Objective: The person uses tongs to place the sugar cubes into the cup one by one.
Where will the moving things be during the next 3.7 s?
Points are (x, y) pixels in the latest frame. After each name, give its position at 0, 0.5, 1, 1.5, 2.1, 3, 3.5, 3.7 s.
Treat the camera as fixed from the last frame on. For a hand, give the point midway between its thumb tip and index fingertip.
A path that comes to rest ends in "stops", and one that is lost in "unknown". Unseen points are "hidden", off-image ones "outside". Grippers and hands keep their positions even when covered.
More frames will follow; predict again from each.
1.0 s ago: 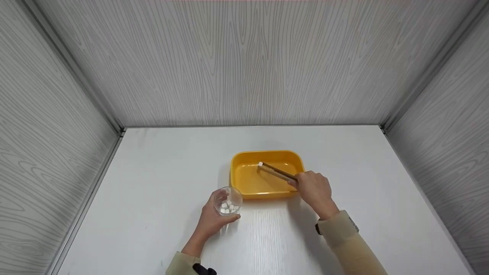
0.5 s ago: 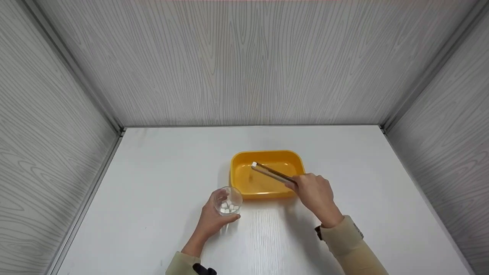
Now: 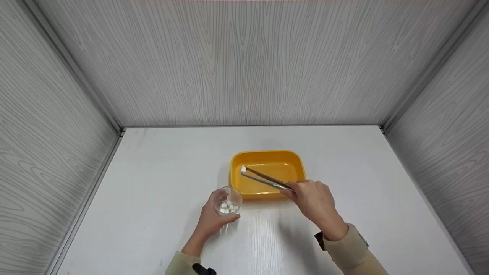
metal tongs: (268, 180) (260, 192) (258, 200) (260, 200) (267, 193) (305, 176) (324, 171) (327, 173)
white sugar cube: (244, 170) (231, 182) (228, 191) hidden hidden hidden hidden hidden
right hand: (283, 190) (276, 201) (270, 205) (271, 204) (282, 201) (315, 185) (333, 182) (335, 185)

